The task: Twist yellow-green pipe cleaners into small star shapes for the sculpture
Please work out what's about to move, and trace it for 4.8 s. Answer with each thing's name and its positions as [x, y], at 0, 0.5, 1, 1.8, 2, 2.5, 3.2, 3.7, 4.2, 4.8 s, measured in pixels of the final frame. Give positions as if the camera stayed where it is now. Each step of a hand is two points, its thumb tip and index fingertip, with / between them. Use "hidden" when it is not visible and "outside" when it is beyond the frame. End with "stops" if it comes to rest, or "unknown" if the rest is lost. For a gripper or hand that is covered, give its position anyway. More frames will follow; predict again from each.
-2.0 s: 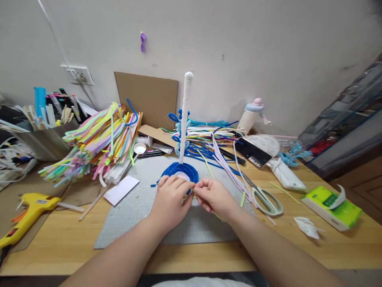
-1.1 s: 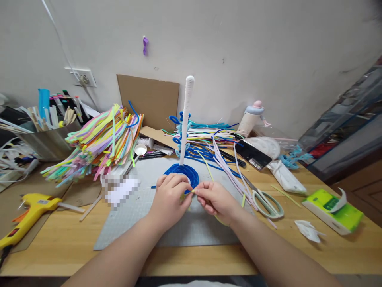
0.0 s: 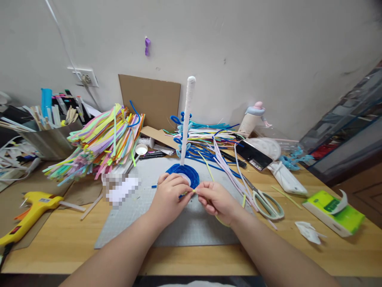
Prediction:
yellow-green pipe cleaner with star-shaped end: [195, 191] [198, 194] [224, 235] [228, 261] [254, 218] [206, 218] [201, 217] [207, 215] [205, 218] [199, 204]
left hand: [192, 191]/[193, 194] [192, 193]/[196, 194] [194, 200]/[198, 202] [197, 213]/[200, 220] [194, 213]/[196, 217] [198, 208]/[196, 213] [194, 217]/[196, 218] [203, 213]/[203, 216] [199, 213]/[202, 219] [182, 200]/[183, 206]
right hand: [194, 190]/[199, 194] [198, 195]/[202, 197] [200, 203]/[206, 204] [203, 218]/[208, 223] [202, 221]/[208, 226] [204, 214]/[207, 219] [205, 225]/[211, 232] [208, 216]/[212, 218] [206, 219]/[208, 222] [221, 210]/[221, 214]

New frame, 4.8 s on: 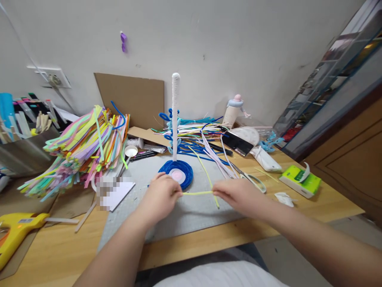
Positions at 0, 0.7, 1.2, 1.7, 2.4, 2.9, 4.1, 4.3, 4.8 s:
yellow-green pipe cleaner with star-shaped end: [196, 194] [171, 174] [163, 185] [155, 182] [150, 180] [150, 181] [146, 189] [145, 188] [146, 184]
plain yellow-green pipe cleaner: [208, 176] [208, 176] [207, 174] [195, 147] [194, 170] [201, 175] [194, 180] [193, 181] [197, 187]
left hand: [179, 193]/[181, 198] [219, 220]/[228, 217] [212, 214]/[218, 216] [197, 195]/[200, 194] [189, 181]/[189, 182] [190, 182]/[190, 183] [188, 194]/[198, 185] [187, 192]/[197, 184] [190, 194]/[200, 192]
right hand: [216, 195]/[216, 199] [196, 191]/[189, 189] [203, 163]/[204, 163] [199, 151]/[196, 152] [193, 180]/[189, 187] [194, 179]/[188, 180] [193, 177]/[195, 188] [193, 181]/[196, 191] [195, 189]/[202, 197]

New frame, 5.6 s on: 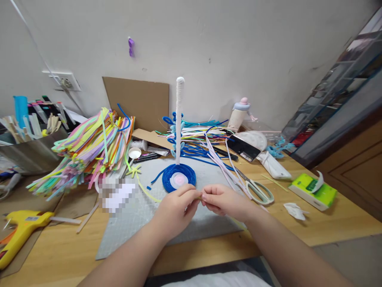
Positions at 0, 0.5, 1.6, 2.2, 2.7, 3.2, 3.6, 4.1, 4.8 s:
yellow-green pipe cleaner with star-shaped end: [145, 191] [145, 193] [148, 191] [149, 191] [148, 194] [147, 193] [146, 194] [187, 197] [169, 183]
plain yellow-green pipe cleaner: [201, 198] [199, 199] [203, 211] [249, 217] [203, 211] [233, 252] [202, 210] [248, 204] [227, 235]
left hand: [196, 201]/[205, 199] [195, 200]/[199, 202] [195, 214]/[198, 217] [195, 214]/[197, 217] [195, 215]/[197, 216] [195, 213]/[197, 215] [195, 213]/[198, 216] [156, 181]/[153, 174] [172, 188]/[166, 186]
right hand: [199, 196]/[206, 204] [199, 197]/[205, 206] [206, 219]/[213, 221] [205, 221]/[213, 225] [204, 217]/[214, 222] [203, 210]/[210, 215] [200, 210]/[208, 218] [251, 203]/[259, 212] [179, 193]/[174, 186]

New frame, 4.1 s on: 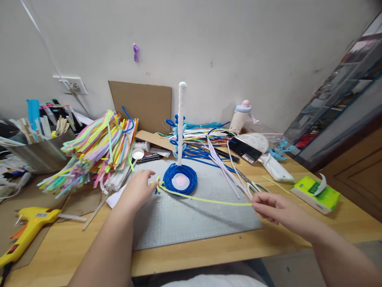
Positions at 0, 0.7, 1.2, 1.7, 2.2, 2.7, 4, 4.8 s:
yellow-green pipe cleaner with star-shaped end: [188, 197] [171, 183] [182, 180] [185, 172] [183, 176] [181, 174] [184, 181] [186, 184]
plain yellow-green pipe cleaner: [248, 205] [227, 233] hidden hidden hidden hidden hidden hidden
left hand: [158, 180]/[156, 174] [174, 187]/[168, 186] [185, 180]/[185, 179] [190, 172]/[185, 175] [185, 176]/[184, 176] [184, 175]/[181, 176] [187, 182]/[185, 182] [192, 185]/[191, 184]
right hand: [251, 204]/[259, 213] [181, 192]/[176, 185] [188, 176]/[187, 178] [193, 173]/[192, 175] [190, 174]/[191, 177] [183, 178]/[185, 181] [188, 182]/[186, 181] [189, 185]/[190, 184]

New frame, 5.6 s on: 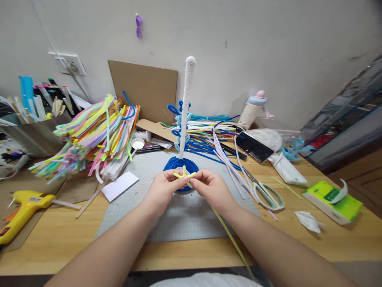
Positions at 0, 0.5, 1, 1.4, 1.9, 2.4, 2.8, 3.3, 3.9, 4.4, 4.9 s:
yellow-green pipe cleaner with star-shaped end: [185, 176] [184, 176] [184, 175] [184, 175] [184, 176] [184, 176] [184, 176] [185, 179] [191, 203] [188, 197] [187, 187]
left hand: [190, 178]/[188, 178] [192, 178]/[186, 177] [189, 177]/[190, 176] [190, 178]/[187, 177] [191, 178]/[188, 175] [190, 178]/[190, 176] [191, 178]/[187, 178] [187, 182]/[188, 180] [196, 210]/[196, 207] [191, 198]/[192, 197] [193, 188]/[189, 189]
right hand: [189, 180]/[192, 183] [192, 185]/[187, 188] [194, 183]/[187, 185] [193, 182]/[187, 183] [193, 182]/[189, 184] [193, 182]/[189, 184] [192, 183]/[188, 185] [192, 186]/[190, 190] [199, 205]/[194, 212] [196, 202]/[187, 198] [195, 187]/[192, 188]

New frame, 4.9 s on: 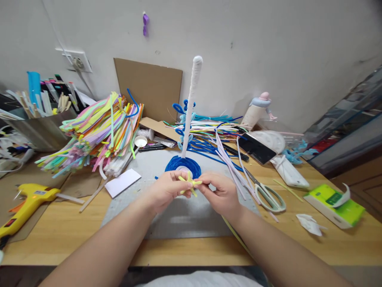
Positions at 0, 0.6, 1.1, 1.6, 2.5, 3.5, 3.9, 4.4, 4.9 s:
yellow-green pipe cleaner with star-shaped end: [190, 185] [191, 176] [191, 176] [191, 178] [190, 178] [189, 187] [192, 189] [191, 177] [191, 178]
left hand: [197, 186]/[193, 187] [197, 180]/[193, 178] [195, 179]/[192, 178] [196, 182]/[192, 179] [193, 175]/[192, 178] [196, 189]/[192, 189] [195, 189]/[193, 187] [195, 179]/[189, 178] [198, 180]/[189, 179]
right hand: [198, 185]/[195, 186] [195, 178]/[198, 182] [193, 180]/[195, 183] [195, 180]/[197, 186] [191, 181]/[193, 180] [199, 189]/[190, 193] [199, 188]/[193, 188] [195, 178]/[195, 181] [194, 178]/[196, 181]

